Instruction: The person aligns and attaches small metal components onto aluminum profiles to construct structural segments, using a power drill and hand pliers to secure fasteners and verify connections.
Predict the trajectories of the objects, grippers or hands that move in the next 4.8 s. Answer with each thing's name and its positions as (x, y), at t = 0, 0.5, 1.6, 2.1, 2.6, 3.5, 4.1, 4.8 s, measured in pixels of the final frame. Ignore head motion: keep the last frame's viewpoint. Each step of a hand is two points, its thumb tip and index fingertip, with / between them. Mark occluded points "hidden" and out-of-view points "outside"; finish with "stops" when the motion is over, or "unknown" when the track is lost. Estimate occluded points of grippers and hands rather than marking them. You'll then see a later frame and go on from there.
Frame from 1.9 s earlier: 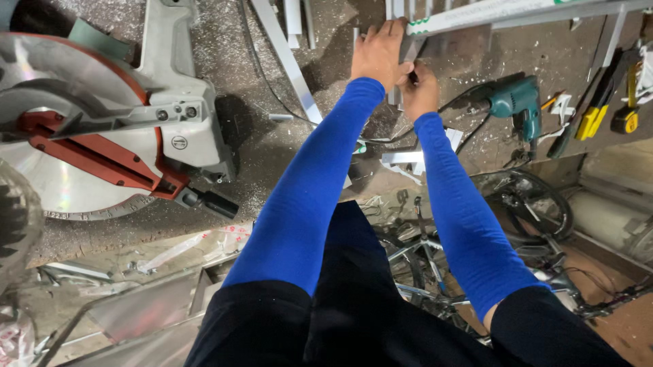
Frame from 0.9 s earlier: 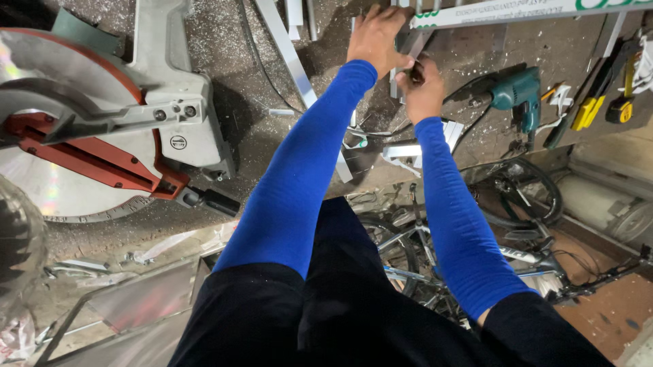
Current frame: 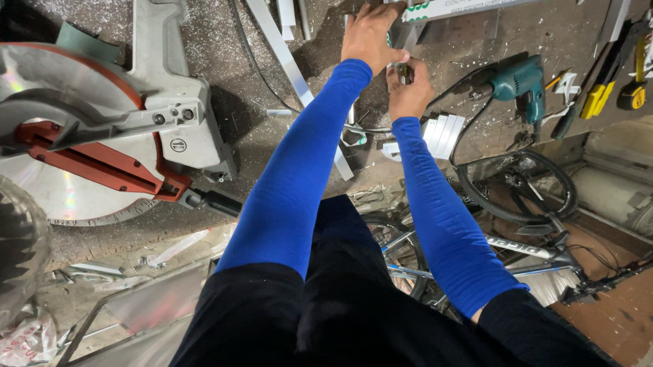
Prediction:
aluminum frame with green ECO tape: (474, 5) (464, 9) (443, 13) (446, 12) (471, 9) (469, 3) outside outside
right hand: (392, 69)/(405, 63) (393, 69)/(406, 60) (393, 70)/(404, 65) (575, 74)/(598, 56) (610, 46)/(618, 8) (623, 38)/outside unknown

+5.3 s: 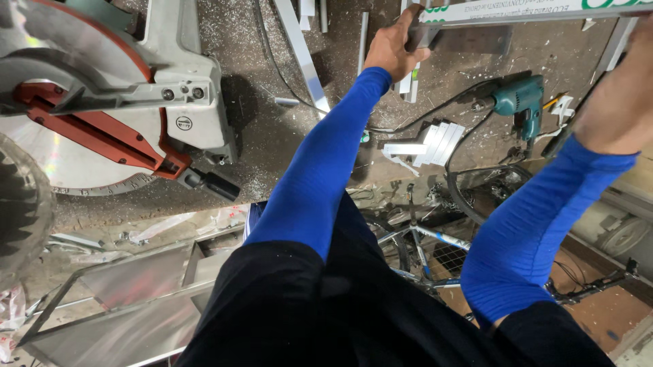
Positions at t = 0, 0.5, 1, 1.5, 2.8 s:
aluminum frame with green ECO tape: (525, 9) (522, 17) (456, 19) (478, 18) (475, 23)
metal try square: (461, 41) (461, 41) (477, 38) (477, 34) (481, 38)
right hand: (636, 54)/(617, 37) (425, 90)/(440, 82) (414, 88)/(421, 75) (419, 84)/(427, 75) (421, 86)/(427, 72)

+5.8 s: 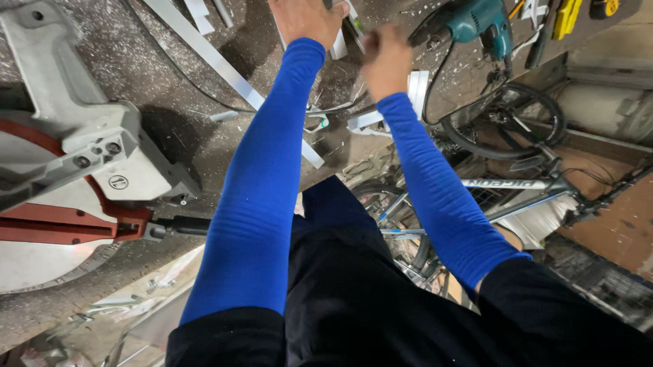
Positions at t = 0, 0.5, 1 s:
metal try square: (355, 25) (365, 24) (362, 13)
right hand: (362, 42)/(371, 38) (332, 39)/(340, 25) (331, 35)/(339, 23)

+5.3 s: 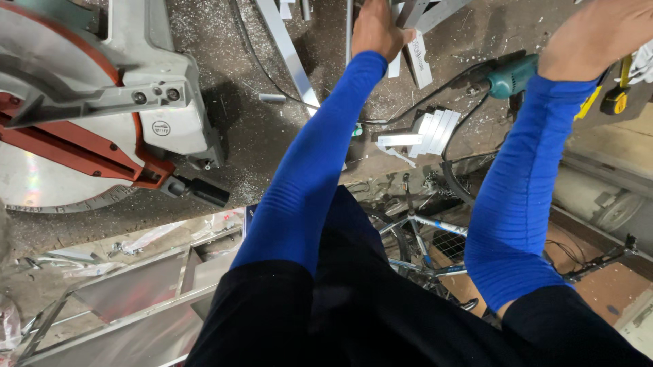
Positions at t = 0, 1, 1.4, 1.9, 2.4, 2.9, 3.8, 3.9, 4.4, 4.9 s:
aluminum frame with green ECO tape: (413, 10) outside outside outside outside outside outside outside outside outside
metal try square: (439, 14) (439, 14) (439, 14) (439, 14) (439, 14) (439, 14) (439, 14) (439, 14) (439, 14) (454, 8)
left hand: (411, 30)/(389, 8) (412, 34)/(394, 1) (411, 33)/outside (406, 27)/outside (404, 28)/outside (410, 28)/outside (409, 28)/outside (408, 30)/outside (407, 25)/outside (411, 34)/outside
right hand: outside outside outside outside outside (409, 11)/(416, 10) (409, 14)/(417, 12) (407, 16)/(418, 15) (412, 18)/(416, 21) (403, 67)/(426, 48)

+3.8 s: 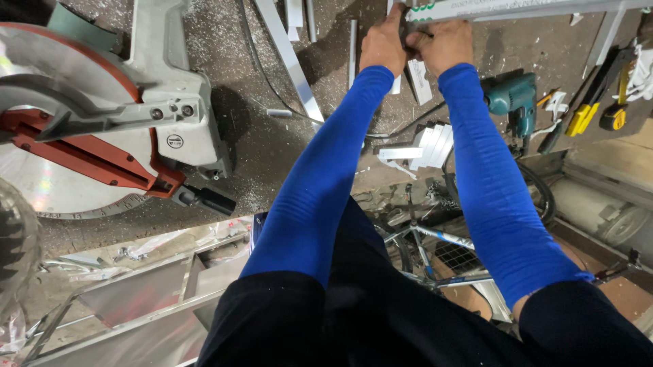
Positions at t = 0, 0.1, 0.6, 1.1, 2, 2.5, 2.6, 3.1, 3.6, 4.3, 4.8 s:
aluminum frame with green ECO tape: (505, 7) (506, 6) (506, 5) (510, 3) (507, 6) (514, 5) (502, 7) (484, 7) (481, 9) (498, 11) outside
metal try square: (419, 82) (419, 82) (419, 82) (440, 34) (464, 31) (464, 31) (450, 38) (463, 48) (518, 20) (456, 34) (448, 37)
left hand: (410, 47)/(399, 1) (408, 49)/(400, 3) (407, 44)/(396, 1) (412, 52)/(393, 3) (396, 30)/(399, 5) (411, 54)/(396, 4) (414, 51)/outside (410, 53)/(398, 4) (414, 58)/(399, 4) (416, 50)/(402, 21) (412, 46)/outside
right hand: (409, 34)/(417, 31) (408, 36)/(418, 34) (412, 38)/(416, 40) (404, 83)/(426, 65) (403, 23)/(416, 29) (422, 58)/(433, 50) (411, 79)/(427, 72) (407, 91)/(420, 84) (413, 64)/(416, 65) (403, 62)/(405, 55) (637, 88)/(650, 62)

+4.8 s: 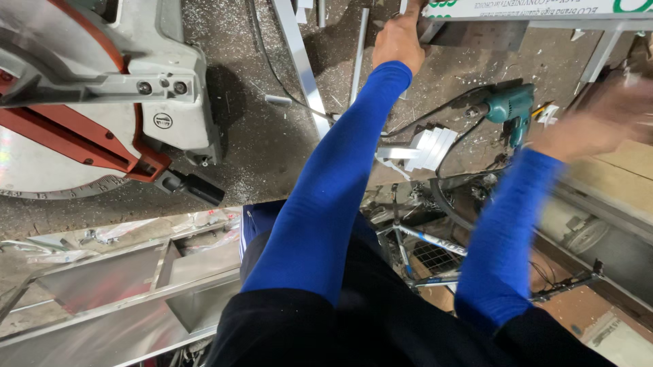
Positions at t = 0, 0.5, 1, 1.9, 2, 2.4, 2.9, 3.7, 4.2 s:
aluminum frame with green ECO tape: (541, 8) (564, 10) (565, 11) (559, 13) (559, 13) (495, 15) (510, 22) (555, 23) (569, 23)
left hand: (425, 47)/outside (427, 51)/(425, 4) (429, 53)/(422, 4) (422, 52)/(422, 5) (425, 51)/(422, 2) (415, 50)/(407, 3) (413, 55)/(408, 4) (418, 58)/(414, 11) (418, 60)/(412, 9)
right hand: (633, 115)/(649, 91) outside outside (644, 59)/outside (641, 56)/outside (647, 75)/outside outside outside outside

